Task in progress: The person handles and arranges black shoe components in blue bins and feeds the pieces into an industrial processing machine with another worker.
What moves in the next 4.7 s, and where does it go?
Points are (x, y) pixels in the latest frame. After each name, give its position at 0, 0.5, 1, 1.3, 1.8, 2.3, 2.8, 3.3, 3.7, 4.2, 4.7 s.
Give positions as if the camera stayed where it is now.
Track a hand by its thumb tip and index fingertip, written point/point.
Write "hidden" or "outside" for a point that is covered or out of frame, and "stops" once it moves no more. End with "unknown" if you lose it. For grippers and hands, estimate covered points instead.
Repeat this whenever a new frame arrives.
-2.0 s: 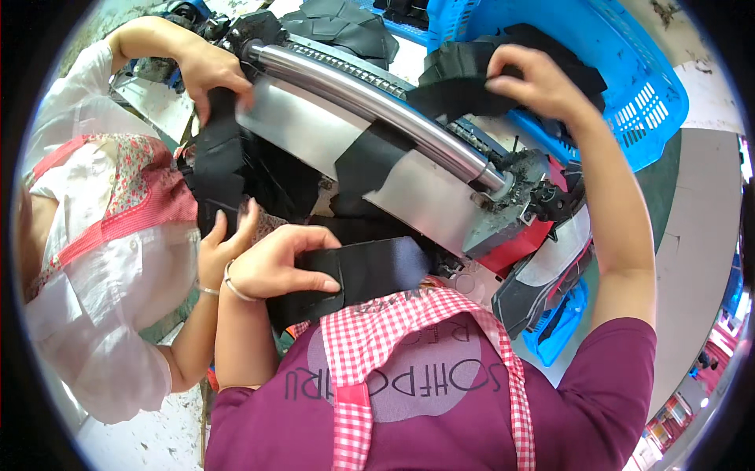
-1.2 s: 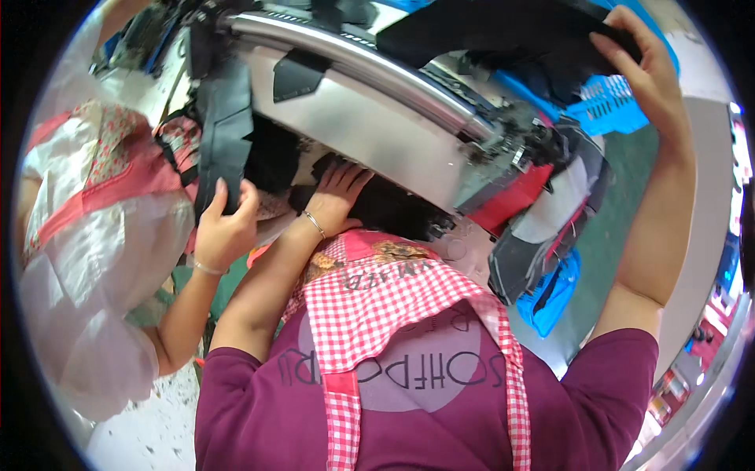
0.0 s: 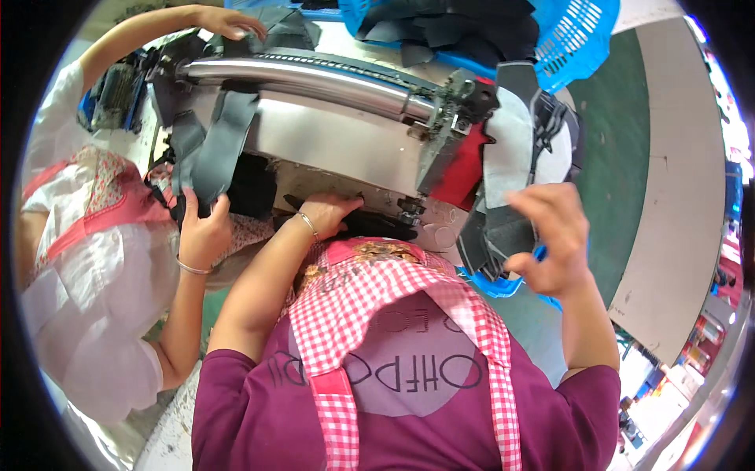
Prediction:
second bunch of black leather pieces: (366, 223) (344, 239) (353, 244) (333, 210) (323, 202) (329, 187) (323, 184) (322, 172) (319, 174) (323, 166) (367, 31)
left hand: (341, 228)/(354, 202) (315, 264)/(323, 232) (321, 280)/(324, 227) (301, 225)/(299, 212) (296, 226)/(299, 194) (296, 209)/(298, 189) (308, 194)/(307, 174) (308, 189)/(296, 184) (304, 180)/(283, 181) (310, 178)/(293, 169) (295, 132)/(317, 115)
right hand: (500, 260)/(519, 196) (412, 184)/(400, 123) (384, 220)/(369, 199) (360, 57)/(338, 34) (395, 9)/(375, 6) (397, 42)/(396, 33) (396, 62)/(398, 54) (394, 63)/(390, 58) (394, 29)/(387, 19) (397, 14)/(381, 9) (401, 54)/(398, 35)

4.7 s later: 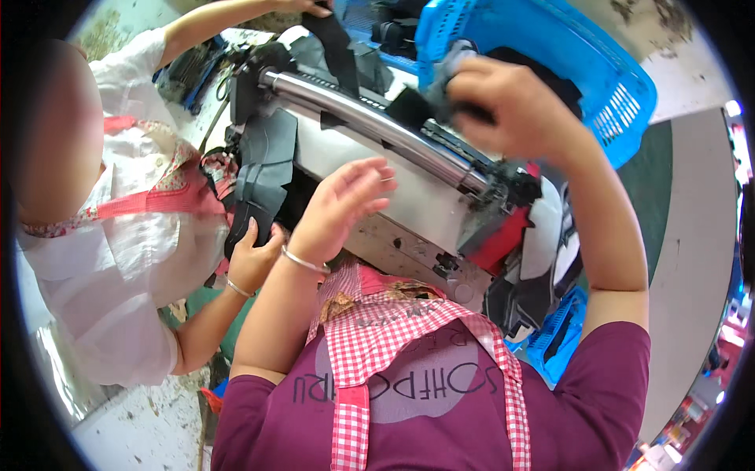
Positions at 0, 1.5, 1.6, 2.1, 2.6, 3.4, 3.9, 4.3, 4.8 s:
stack of black and grey shoe uppers: (537, 247) (550, 250) (546, 251) (536, 248) (545, 248) (541, 257) (536, 292) (496, 296) (428, 279)
left hand: (359, 173)/(379, 162) (547, 235)/(533, 188) (548, 242)/(530, 184) (545, 251)/(536, 187) (557, 260)/(540, 197) (553, 266)/(506, 221) (543, 318)/(514, 251) (467, 329)/(482, 292) (376, 299)/(412, 265)
right hand: (462, 127)/(463, 109) (562, 275)/(575, 256) (554, 274)/(559, 253) (577, 295)/(584, 294) (556, 263)/(568, 256) (570, 257)/(546, 243) (563, 300)/(541, 281) (508, 327)/(534, 289) (497, 306)/(513, 265)

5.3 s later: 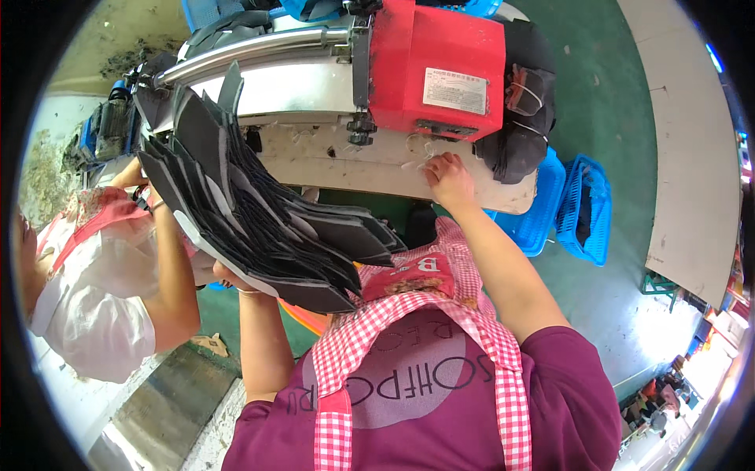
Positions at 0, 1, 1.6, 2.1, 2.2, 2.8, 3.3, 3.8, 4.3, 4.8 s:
stack of black and grey shoe uppers: (260, 206) (266, 233) (281, 209) (361, 159) (361, 162) (353, 195) (445, 190) (453, 225) (349, 164) (420, 152)
white rubber band: hidden hidden (431, 151) hidden hidden hidden hidden (419, 225) (344, 296) (405, 248)
left hand: (204, 261)/(235, 197) (244, 309)/(255, 236) (250, 294)/(272, 204) (282, 256)/(309, 169) (280, 253)/(316, 171) (249, 302)/(303, 154) (379, 294)/(420, 188) (463, 279)/(451, 215) (299, 236)/(325, 166) (385, 226)/(369, 128)
right hand: (432, 170)/(434, 164) (409, 148)/(414, 141) (445, 122)/(446, 105) (386, 153)/(361, 121) (386, 157)/(360, 117) (471, 61)/(479, 42) (651, 416)/outside (384, 221)/(305, 120) (462, 288)/(451, 271) (534, 202)/(541, 195)

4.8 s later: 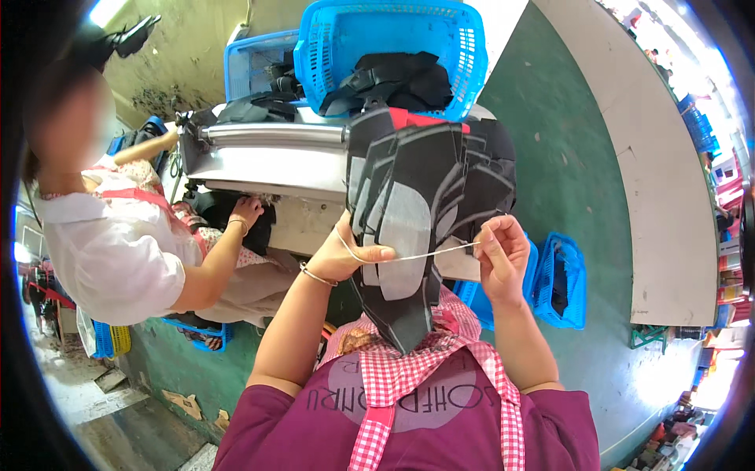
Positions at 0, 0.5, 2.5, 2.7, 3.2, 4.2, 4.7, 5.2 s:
stack of black and grey shoe uppers: (413, 218) (463, 151) (600, 162) (600, 162) (600, 162) (600, 162) hidden hidden
white rubber band: (407, 257) (479, 150) hidden hidden hidden hidden hidden hidden
blue plastic basket: (392, 59) (392, 59) (593, 156) (607, 203) (565, 190) (525, 176) stops
blue plastic basket: (495, 283) (495, 283) (495, 283) (495, 283) (495, 283) (512, 275) (656, 207) (434, 3)
left hand: (392, 253)/(382, 197) (464, 170)/(464, 151) (565, 78)/(540, 70) (593, 145)/(583, 140) (527, 307)/(526, 293) (442, 349)/(442, 334) (377, 325)/(378, 309) (357, 300)/(349, 290)
right hand: (485, 231)/(490, 227) (501, 160)/(499, 127) (602, 231)/(609, 217) (584, 276)/(587, 266) (564, 224)/(567, 224) (508, 321)/(501, 322) (637, 302)/(638, 306) (529, 80)/(535, 67)

